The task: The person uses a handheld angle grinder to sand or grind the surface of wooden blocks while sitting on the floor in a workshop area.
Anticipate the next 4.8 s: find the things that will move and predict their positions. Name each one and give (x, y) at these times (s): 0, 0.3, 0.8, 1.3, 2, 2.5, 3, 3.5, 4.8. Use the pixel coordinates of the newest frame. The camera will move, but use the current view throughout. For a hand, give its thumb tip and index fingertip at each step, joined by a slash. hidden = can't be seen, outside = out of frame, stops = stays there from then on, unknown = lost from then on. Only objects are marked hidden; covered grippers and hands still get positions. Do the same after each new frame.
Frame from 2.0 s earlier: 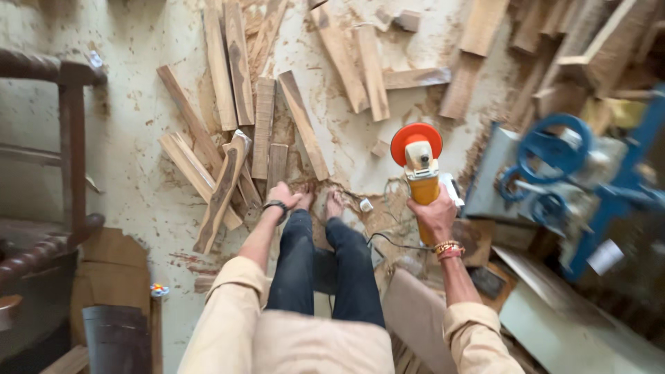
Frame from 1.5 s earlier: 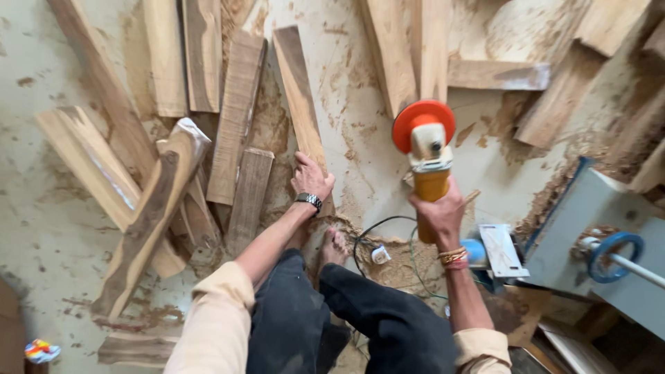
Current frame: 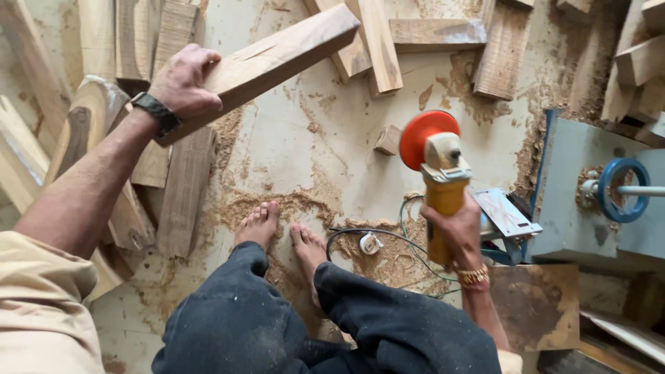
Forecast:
yellow angle grinder with orange disc: (445, 182) (398, 144) (316, 79) (311, 76) (301, 80) (371, 63) (371, 63) (361, 65) (314, 74)
long squared wooden block: (249, 73) (267, 58) (250, 60) (247, 63) (251, 69) (268, 62) (267, 59) (263, 64) (253, 67)
left hand: (219, 99)/(217, 61) (224, 93)/(218, 51) (207, 101)/(197, 71) (210, 102)/(206, 77) (215, 100)/(209, 70) (217, 104)/(208, 71) (219, 103)/(207, 67) (219, 103)/(207, 69) (227, 103)/(206, 63)
right hand: (421, 206)/(438, 191) (385, 174)/(397, 157) (310, 106)/(317, 89) (305, 98)/(313, 91) (297, 101)/(308, 96) (358, 79)/(366, 81) (362, 80)/(368, 83) (351, 83)/(358, 81) (307, 94)/(317, 93)

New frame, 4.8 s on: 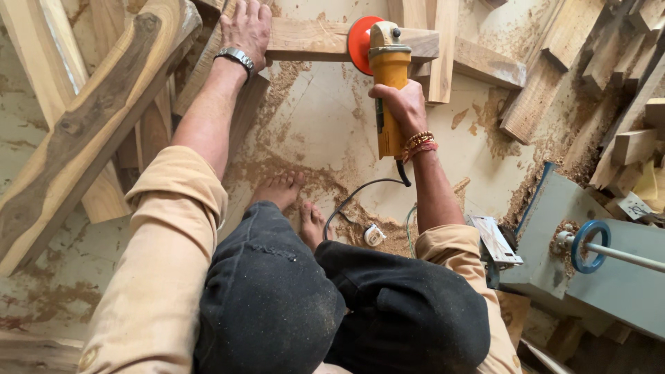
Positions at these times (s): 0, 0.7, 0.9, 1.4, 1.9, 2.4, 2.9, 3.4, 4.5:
yellow angle grinder with orange disc: (389, 73) (455, 80) (457, 74) (454, 83) (458, 98) (451, 87) (430, 75) (456, 86) (422, 71)
long squared wooden block: (332, 41) (348, 41) (351, 47) (346, 46) (350, 46) (345, 45) (341, 43) (346, 44) (341, 41)
right hand: (375, 91)/(381, 93) (438, 87)/(440, 94) (440, 81)/(441, 89) (437, 90)/(439, 99) (439, 109)/(441, 115) (435, 94)/(437, 101) (415, 88)/(419, 91) (442, 92)/(442, 98) (405, 80)/(407, 84)

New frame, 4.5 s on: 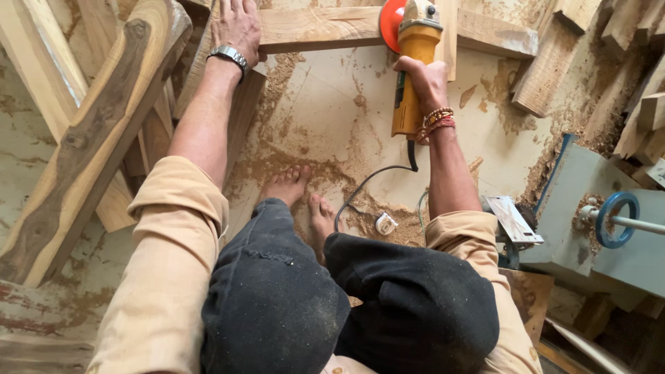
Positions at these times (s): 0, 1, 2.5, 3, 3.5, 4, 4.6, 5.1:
yellow angle grinder with orange disc: (417, 52) (376, 46) (362, 59) (346, 52) (338, 46) (341, 47) (373, 50) (444, 54)
long squared wooden block: (332, 28) (325, 23) hidden hidden (294, 28) (300, 29) (325, 26) (344, 32)
left hand: (249, 48)/(244, 2) (254, 49)/(243, 17) unknown
right hand: (398, 64)/(402, 68) (358, 65)/(365, 69) (350, 79)/(360, 79) (334, 76)/(346, 74) (326, 67)/(338, 68) (326, 69)/(337, 71) (359, 69)/(366, 70) (425, 60)/(427, 68)

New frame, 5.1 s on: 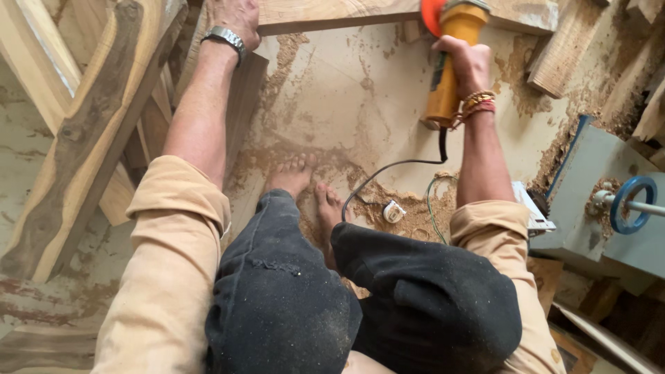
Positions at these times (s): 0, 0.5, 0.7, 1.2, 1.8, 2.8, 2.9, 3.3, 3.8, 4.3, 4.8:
yellow angle grinder with orange disc: (457, 35) (373, 22) (346, 16) (320, 30) (355, 34) (440, 35) (424, 30) (405, 33) (433, 50) (461, 52) (461, 54)
long squared wooden block: (348, 11) (323, 4) (301, 4) (354, 0) (306, 9) (321, 13) (321, 12) (311, 16) (301, 17) stops
left hand: (250, 29)/(248, 6) (228, 21)/(226, 12) (224, 24)/(219, 15) (232, 28)/(224, 8) (229, 30)/(223, 4) (245, 30)/outside (247, 31)/(231, 1) (243, 30)/(235, 1) (251, 32)/(238, 0) (238, 29)/(239, 0) (243, 31)/outside
right hand: (438, 42)/(439, 50) (358, 44)/(367, 45) (333, 45)/(345, 46) (311, 57)/(325, 53) (343, 60)/(354, 57) (420, 46)/(427, 45) (403, 45)/(412, 43) (386, 46)/(397, 50) (418, 45)/(427, 47) (450, 42)/(456, 46) (449, 48)/(453, 54)

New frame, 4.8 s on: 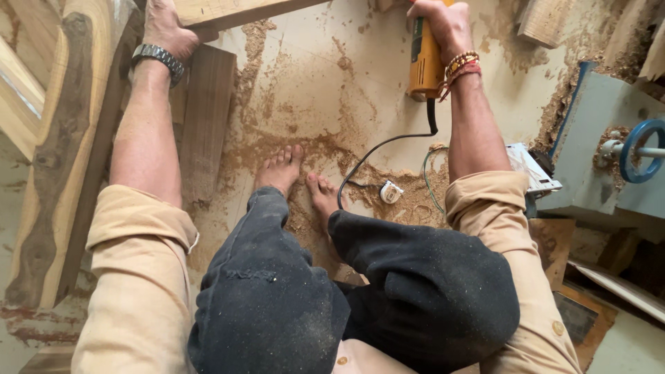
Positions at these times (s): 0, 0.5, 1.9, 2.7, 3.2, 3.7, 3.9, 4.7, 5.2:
yellow angle grinder with orange disc: (428, 19) (407, 21) (448, 12) (381, 19) (455, 2) (338, 11) (335, 9) (425, 3) (445, 10)
long squared wooden block: (260, 8) (263, 6) outside outside outside outside outside outside outside
right hand: (414, 14)/(420, 19) (391, 34)/(397, 40) (430, 23)/(433, 31) (368, 45)/(384, 35) (436, 20)/(443, 22) (331, 42)/(344, 31) (328, 39)/(341, 29) (409, 17)/(416, 20) (426, 32)/(435, 28)

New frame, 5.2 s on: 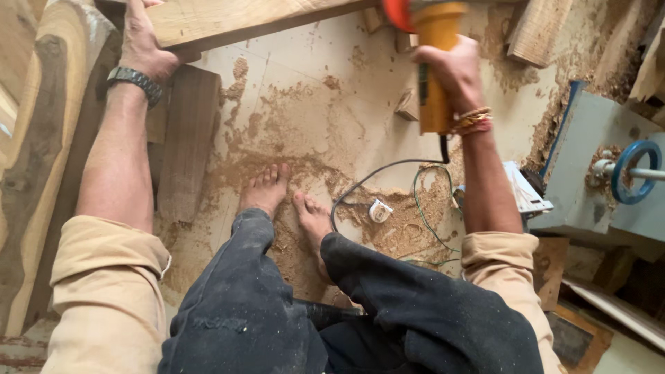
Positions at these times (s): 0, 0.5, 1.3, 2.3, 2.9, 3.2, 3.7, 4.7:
yellow angle grinder with orange disc: (436, 33) (402, 41) (357, 26) (470, 68) (491, 94) (496, 97) (487, 105) (448, 80)
long squared wooden block: (272, 15) (270, 18) (279, 7) (290, 34) (306, 46) (341, 68) (383, 47) (284, 10)
left hand: (189, 55)/(155, 8) (197, 56)/(156, 11) (195, 52)/(160, 9) (194, 85)/(180, 34) (231, 104)/(201, 73) (286, 118)/(322, 124) (347, 78)/(416, 107) (188, 17)/(170, 17)
right hand: (418, 54)/(427, 50) (387, 64)/(396, 60) (351, 57)/(364, 43) (452, 74)/(455, 79) (469, 105)/(473, 102) (474, 108)/(479, 105) (467, 113)/(472, 111) (428, 100)/(433, 96)

